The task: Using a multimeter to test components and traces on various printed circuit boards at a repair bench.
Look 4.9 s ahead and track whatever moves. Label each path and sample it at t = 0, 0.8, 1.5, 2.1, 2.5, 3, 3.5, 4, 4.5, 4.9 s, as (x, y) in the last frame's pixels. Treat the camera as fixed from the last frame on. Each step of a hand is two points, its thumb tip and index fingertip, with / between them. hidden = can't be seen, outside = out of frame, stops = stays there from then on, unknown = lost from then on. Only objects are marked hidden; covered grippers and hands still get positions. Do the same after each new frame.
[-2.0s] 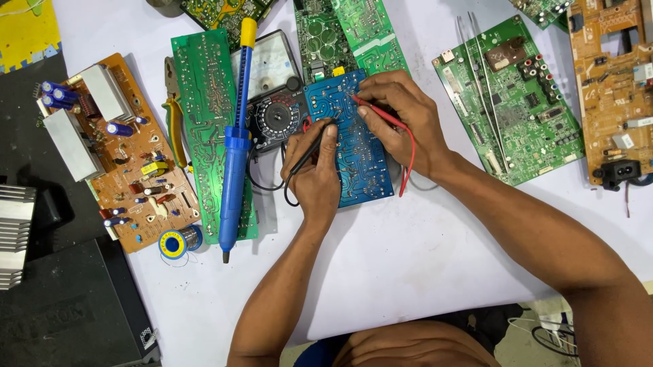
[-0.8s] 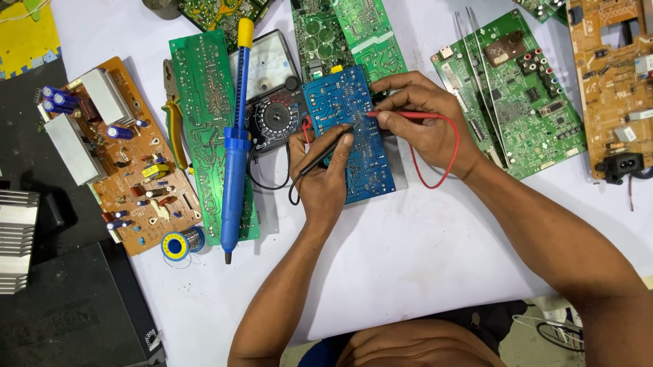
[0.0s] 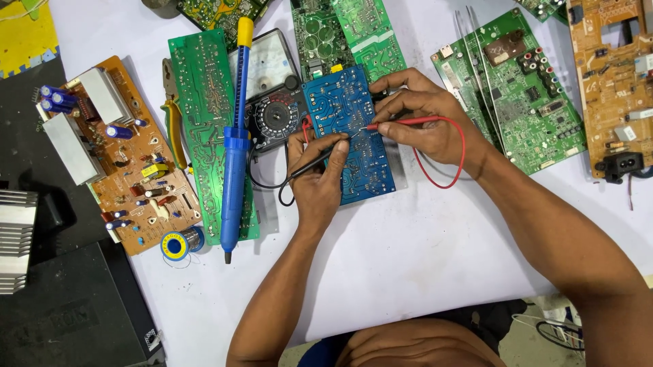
red multimeter probe: (400, 123) (410, 139) (409, 131) (409, 130) (405, 128) (403, 127) (405, 123) (400, 122) (394, 133) (395, 134)
left hand: (343, 143)/(345, 137) (352, 156)/(352, 153) (351, 153)/(351, 151) (352, 153)/(352, 149) (343, 150)/(347, 146) (343, 149)/(345, 142) (351, 149)/(349, 138) (344, 143)/(343, 132) (332, 142)/(334, 135) (334, 141)/(336, 134)
right hand: (381, 130)/(379, 122) (390, 157)/(386, 150) (386, 148)/(382, 142) (386, 143)/(385, 139) (383, 139)/(381, 135) (381, 137)/(377, 131) (384, 132)/(379, 123) (378, 129)/(374, 121) (370, 131)/(367, 125) (369, 134)/(365, 125)

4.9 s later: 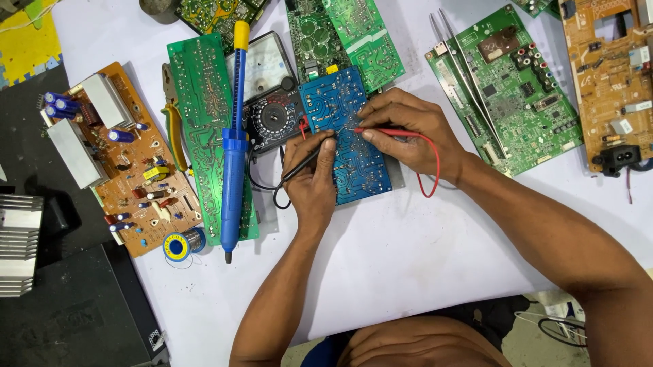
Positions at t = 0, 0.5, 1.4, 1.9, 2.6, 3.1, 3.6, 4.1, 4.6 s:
red multimeter probe: (389, 131) (383, 132) (383, 126) (385, 128) (396, 121) (393, 121) (385, 124) (389, 121) (397, 116)
left hand: (330, 141)/(332, 134) (326, 142)/(330, 137) (337, 139)/(334, 129) (337, 138)/(335, 126) (343, 135)/(339, 125) (341, 136)/(338, 124) (336, 135)/(332, 123) stops
right hand: (363, 132)/(359, 124) (361, 134)/(357, 125) (362, 126)/(358, 115) (363, 129)/(361, 119) (373, 118)/(372, 114) (368, 120)/(369, 114) (363, 126)/(360, 114) (364, 123)/(364, 115) (374, 114)/(374, 108)

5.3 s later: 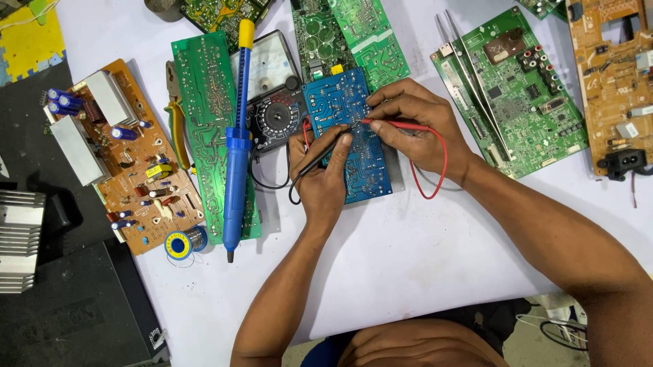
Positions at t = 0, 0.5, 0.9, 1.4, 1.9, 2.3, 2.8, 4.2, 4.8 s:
red multimeter probe: (396, 124) (395, 123) (401, 120) (394, 113) (380, 125) (377, 122) (388, 120) stops
black multimeter probe: (320, 155) (319, 155) (319, 157) (317, 162) (312, 155) (311, 156) (312, 165) (287, 146) (288, 147)
left hand: (347, 138)/(344, 126) (346, 137)/(342, 125) (346, 138)/(343, 126) (344, 142)/(344, 132) (334, 130)/(327, 120) (333, 131)/(326, 120) (330, 137)/(321, 126) (298, 118)/(294, 107) (300, 118)/(297, 106)
right hand: (369, 123)/(369, 117) (371, 122)/(371, 116) (378, 119)/(377, 111) (373, 113)/(370, 102) (360, 123)/(354, 108) (358, 118)/(352, 109) (367, 117)/(364, 105) stops

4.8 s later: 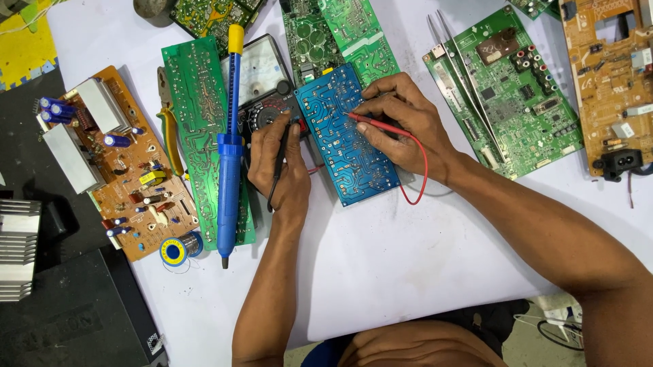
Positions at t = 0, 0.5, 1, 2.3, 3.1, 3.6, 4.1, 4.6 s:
red multimeter probe: (379, 124) (379, 125) (382, 137) (396, 131) (394, 125) (396, 129) (392, 123) (384, 129)
black multimeter probe: (281, 153) (288, 155) (319, 175) (310, 176) (311, 173) (313, 173) (317, 168) (317, 168)
left hand: (293, 124)/(289, 112) (304, 125)/(293, 112) (341, 152)/(338, 145) (342, 157)/(344, 154) (334, 154)/(336, 146) (338, 153)/(335, 144) (340, 145)/(333, 133) (338, 146)/(332, 134)
right hand: (360, 123)/(355, 109) (359, 124)/(355, 110) (358, 139)/(355, 128) (368, 146)/(366, 141) (373, 134)/(367, 123) (375, 139)/(369, 128) (367, 129)/(365, 117) (364, 127)/(359, 114)

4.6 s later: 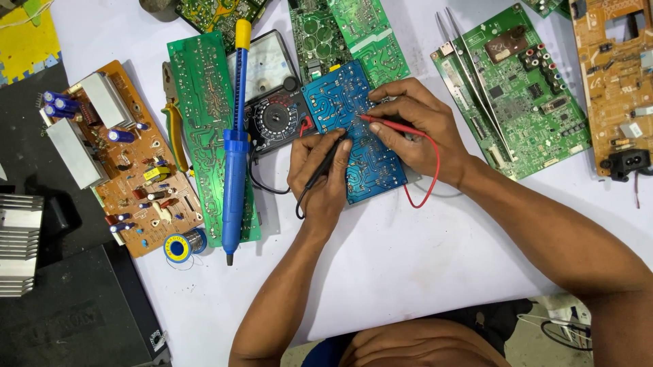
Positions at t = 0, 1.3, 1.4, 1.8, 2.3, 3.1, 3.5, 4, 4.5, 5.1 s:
red multimeter probe: (393, 125) (395, 131) (396, 122) (402, 121) (396, 129) (404, 128) (405, 126) (403, 128) (400, 129) (409, 120)
black multimeter probe: (323, 164) (328, 170) (327, 170) (325, 169) (324, 173) (328, 179) (325, 182) stops
left hand: (346, 142)/(339, 130) (347, 145)/(341, 135) (349, 146)/(343, 137) (342, 146)/(337, 135) (347, 148)/(342, 139) (349, 154)/(347, 148) (349, 157)/(348, 154) (352, 161)/(350, 159) (351, 158)/(347, 157) (356, 158)/(353, 159)
right hand: (372, 123)/(368, 110) (370, 129)/(370, 120) (376, 114)/(374, 105) (378, 118)/(378, 110) (370, 128)/(366, 120) (375, 133)/(375, 128) (378, 135)/(377, 130) (377, 140)/(375, 136) (375, 142)/(371, 138) (382, 132)/(380, 126)

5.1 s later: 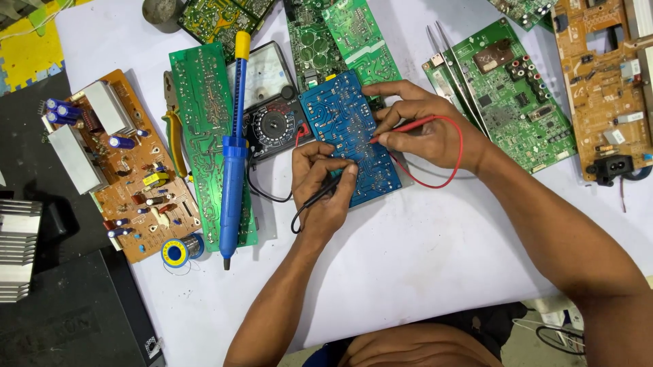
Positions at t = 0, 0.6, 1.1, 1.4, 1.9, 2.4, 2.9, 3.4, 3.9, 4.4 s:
red multimeter probe: (403, 128) (404, 133) (403, 126) (401, 131) (402, 111) (396, 125) (389, 132) (390, 130) (386, 134) (394, 135)
black multimeter probe: (323, 190) (317, 184) (316, 184) (320, 185) (317, 182) (322, 173) (323, 174) (323, 174) (322, 174) (320, 179)
left hand: (353, 165)/(350, 166) (344, 160)/(343, 160) (342, 160)/(342, 159) (349, 161)/(345, 160) (340, 158)/(338, 154) (346, 151)/(340, 144) (346, 150)/(340, 145) (344, 150)/(339, 143) (344, 149)/(341, 144) (346, 153)/(345, 149)
right hand: (378, 140)/(376, 134) (385, 151)/(379, 145) (378, 145)/(376, 143) (379, 147)/(376, 139) (378, 117)/(375, 104) (372, 126)/(368, 116) (365, 130)/(363, 122) (369, 128)/(367, 118) (365, 132)/(362, 121) (372, 135)/(369, 131)

